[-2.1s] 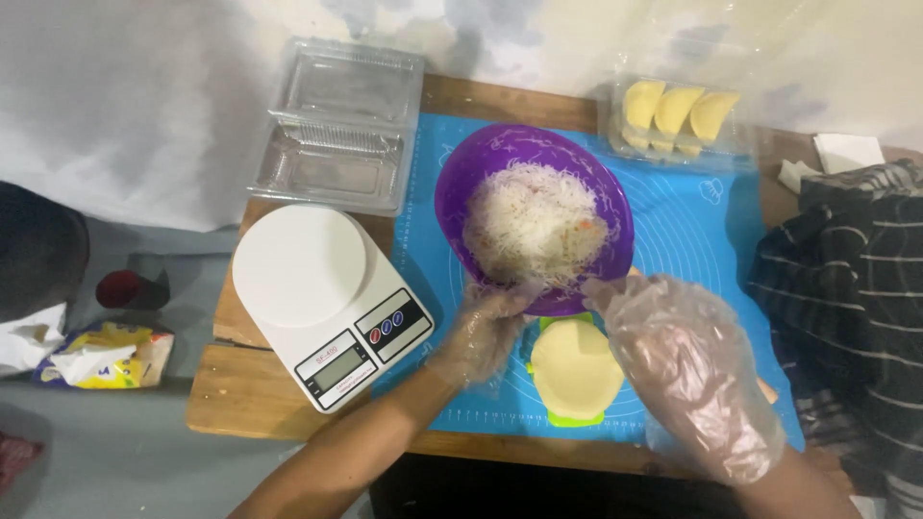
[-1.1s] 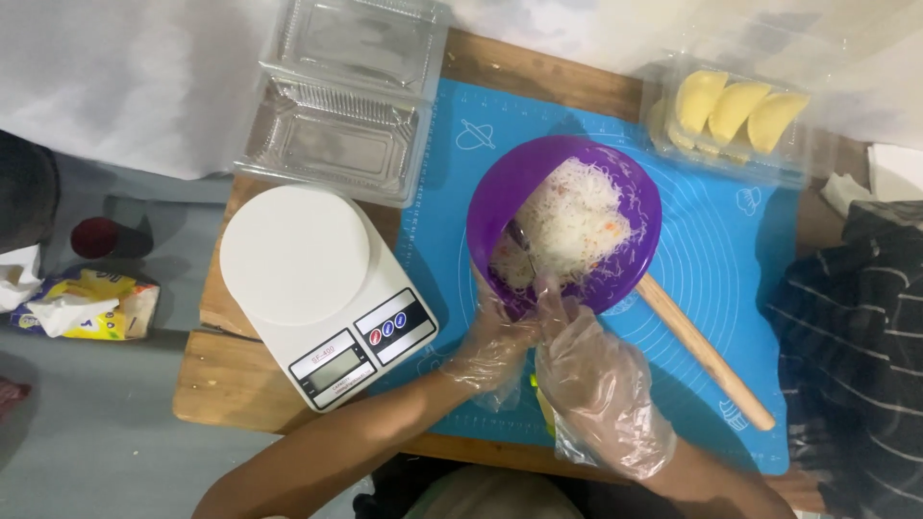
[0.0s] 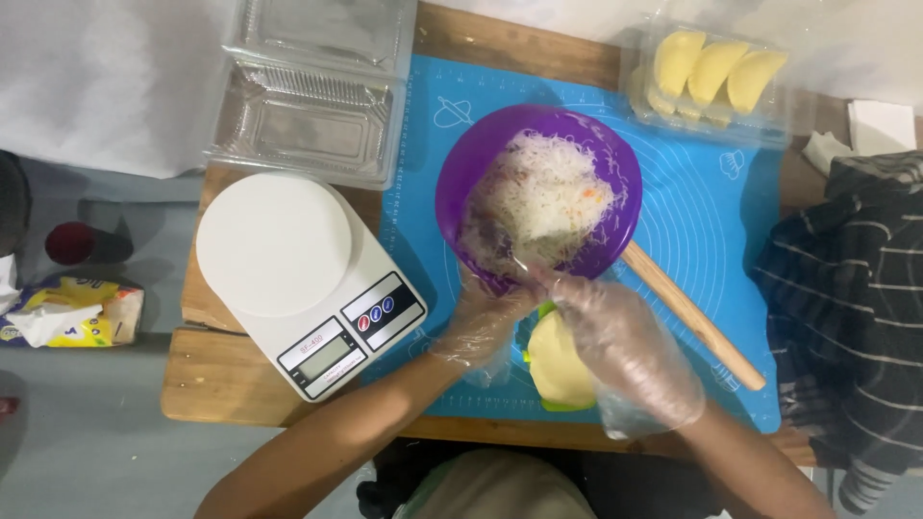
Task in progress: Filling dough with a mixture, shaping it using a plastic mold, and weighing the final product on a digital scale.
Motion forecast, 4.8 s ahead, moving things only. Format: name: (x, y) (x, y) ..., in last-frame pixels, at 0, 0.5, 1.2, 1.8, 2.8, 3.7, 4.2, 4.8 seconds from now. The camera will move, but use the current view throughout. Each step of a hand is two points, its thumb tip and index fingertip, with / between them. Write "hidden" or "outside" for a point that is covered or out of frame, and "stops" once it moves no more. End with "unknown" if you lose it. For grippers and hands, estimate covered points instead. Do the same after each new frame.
purple plastic bowl: (538, 199) (523, 195) (537, 206) (532, 201) (525, 196) (516, 189) (510, 178) (497, 176)
metal spoon: (519, 264) (526, 267) (524, 272) (558, 254) (507, 265) (594, 240) (655, 361) (623, 379)
left hand: (551, 289)/(514, 209) (542, 282)/(486, 207) (548, 286)/(491, 222) (565, 284)/(512, 206) (457, 235)/(535, 216) (538, 277)/(448, 213) (527, 271)/(465, 207) (519, 269)/(470, 213)
right hand: (556, 300)/(547, 280) (592, 341)/(570, 311) (557, 308)/(528, 276) (602, 290)/(561, 245) (565, 306)/(513, 267) (641, 284)/(611, 251) (709, 409)/(681, 374) (712, 429)/(657, 395)

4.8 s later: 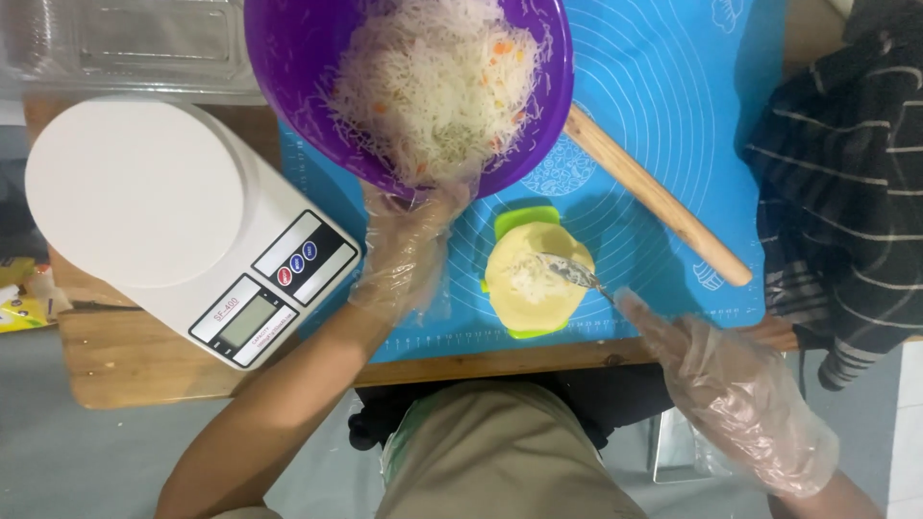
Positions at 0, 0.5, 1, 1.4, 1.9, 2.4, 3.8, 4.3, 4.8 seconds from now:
purple plastic bowl: (410, 61) (429, 55) (418, 31) outside outside (441, 15) stops
metal spoon: (606, 293) (574, 193) (460, 17) stops
left hand: (467, 188)/(399, 122) (451, 207)/(390, 116) (453, 159)/(386, 86) (493, 105)/(493, 70) (466, 50)/(405, 16) (476, 116)/(424, 72) (529, 307)/(517, 238) (552, 345)/(547, 275) (553, 336)/(542, 265)
right hand: (700, 334)/(642, 306) (639, 252)/(592, 215) (684, 212)/(649, 110) (626, 301)/(596, 302) (611, 267)/(577, 275) (538, 199)/(531, 197) (598, 268)/(605, 294) (630, 317)/(633, 261) (586, 331)/(579, 274)

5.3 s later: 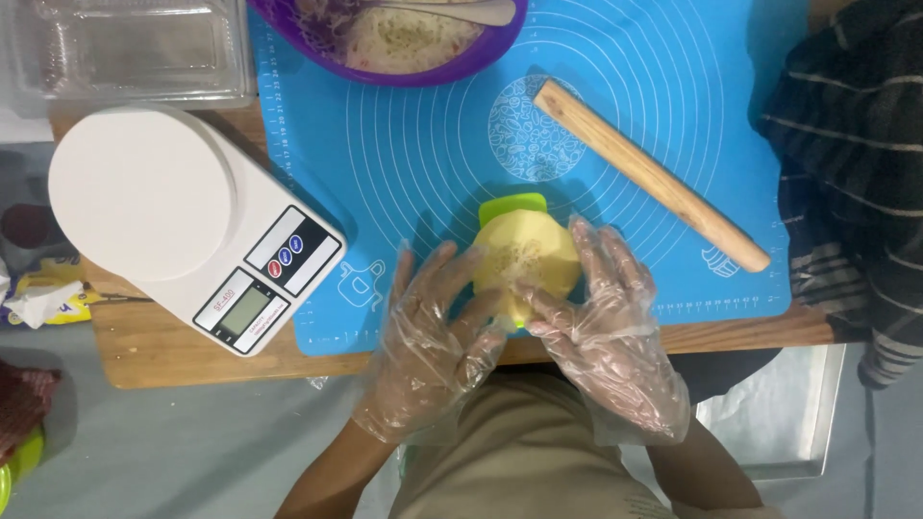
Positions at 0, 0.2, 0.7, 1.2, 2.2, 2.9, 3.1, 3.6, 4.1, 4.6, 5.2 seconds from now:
left hand: (508, 326)/(462, 271) (526, 339)/(527, 273) (511, 330)/(502, 268) (509, 319)/(499, 260) (483, 302)/(402, 254) (462, 329)/(458, 253) (457, 317)/(455, 243) (488, 291)/(473, 240) (489, 285)/(489, 247) (482, 313)/(467, 238) (482, 336)/(448, 261)
right hand: (527, 321)/(518, 277) (555, 324)/(542, 285) (600, 304)/(607, 257) (536, 319)/(566, 229) (511, 284)/(583, 221) (612, 293)/(588, 243) (614, 283)/(590, 229) (566, 312)/(562, 232) (523, 329)/(526, 287) (612, 280)/(586, 221) (577, 226)/(551, 213)

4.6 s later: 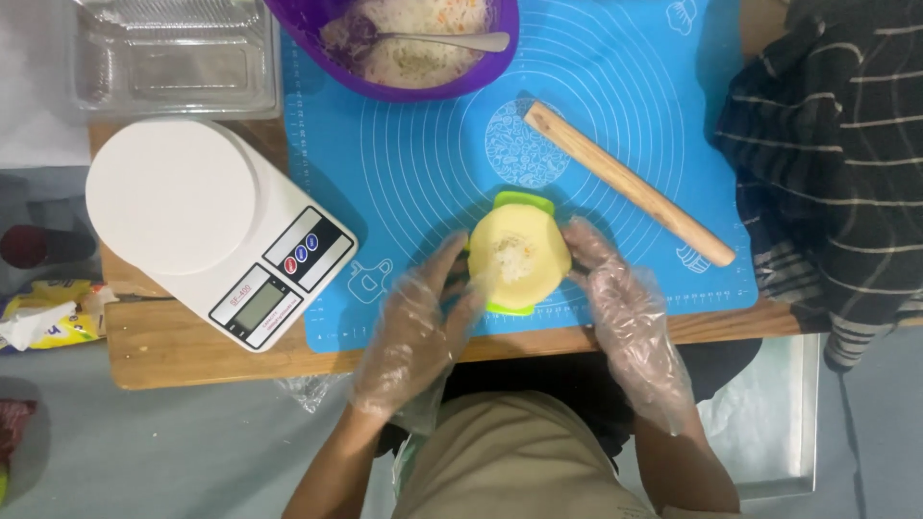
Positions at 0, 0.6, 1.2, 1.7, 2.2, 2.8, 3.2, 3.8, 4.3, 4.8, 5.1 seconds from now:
green plastic dumpling mold: (518, 254) (503, 266) (508, 274) (512, 269) (511, 267) (509, 266) (512, 265) (501, 257) stops
round yellow dough wrapper: (518, 255) (500, 267) (507, 276) (514, 272) (513, 270) (510, 269) (510, 266) (505, 257) stops
left hand: (484, 297)/(469, 232) (482, 329)/(449, 262) (475, 334)/(447, 241) (458, 299)/(456, 248) (466, 286)/(465, 250) (473, 287)/(474, 247) (450, 274)/(460, 243) (440, 263)/(454, 232) stops
right hand: (597, 262)/(572, 217) (565, 219)/(541, 213) (560, 258)/(550, 235) (573, 257)/(563, 229) (554, 255)/(556, 227) (539, 273)/(538, 244) (572, 265)/(572, 243) (537, 296)/(515, 291) (515, 298)/(539, 267) (508, 311)/(519, 286) (532, 315)/(530, 275)

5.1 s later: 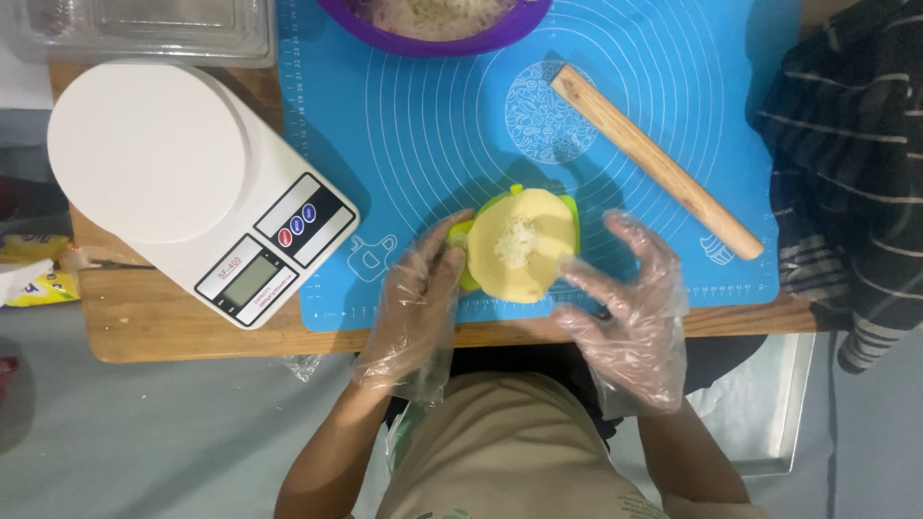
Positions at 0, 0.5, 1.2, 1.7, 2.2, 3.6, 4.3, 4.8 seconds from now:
green plastic dumpling mold: (518, 244) (521, 256) (524, 259) (524, 259) (539, 247) (570, 236) (602, 234) (592, 215)
round yellow dough wrapper: (521, 245) (521, 259) (524, 262) (527, 262) (540, 250) (560, 205) (588, 235) hidden
left hand: (457, 252)/(471, 215) (465, 263)/(477, 231) (469, 263)/(486, 235) (458, 258)/(475, 223) (488, 255)/(492, 213) (541, 276)/(557, 228) (556, 252)/(563, 260) (602, 237)/(572, 215)
right hand: (556, 310)/(556, 268) (520, 235)/(585, 164) (525, 227)/(564, 180) (617, 254)/(586, 219) (584, 271)/(605, 207) (546, 273)/(584, 220) (641, 241)/(608, 227) (633, 232)/(617, 202)

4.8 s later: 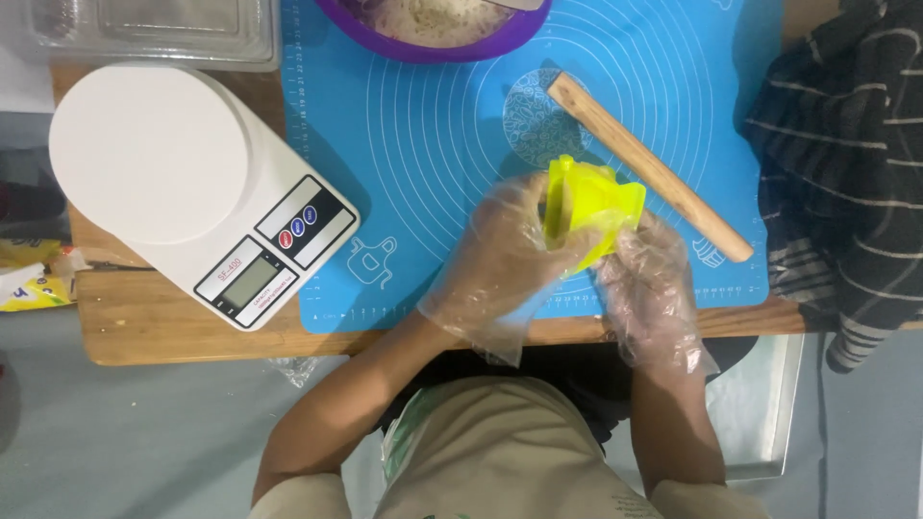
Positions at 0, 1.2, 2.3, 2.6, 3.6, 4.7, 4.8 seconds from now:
green plastic dumpling mold: (588, 211) (596, 190) (577, 177) (561, 153) (559, 157) (569, 198) (566, 209)
strip of excess dough: hidden hidden hidden (577, 209) (595, 199) (648, 163) (650, 169)
left hand: (598, 231)/(568, 212) (626, 211)/(582, 200) (593, 149)/(574, 135) (575, 144)/(564, 122) (576, 137)/(566, 126) (569, 221)/(583, 174) (561, 236)/(588, 180)
right hand: (628, 228)/(612, 199) (650, 137)/(591, 163) (658, 178)/(643, 167) (571, 217)/(601, 195) (588, 189)/(609, 185) (677, 129)/(686, 121) (684, 136)/(686, 128)

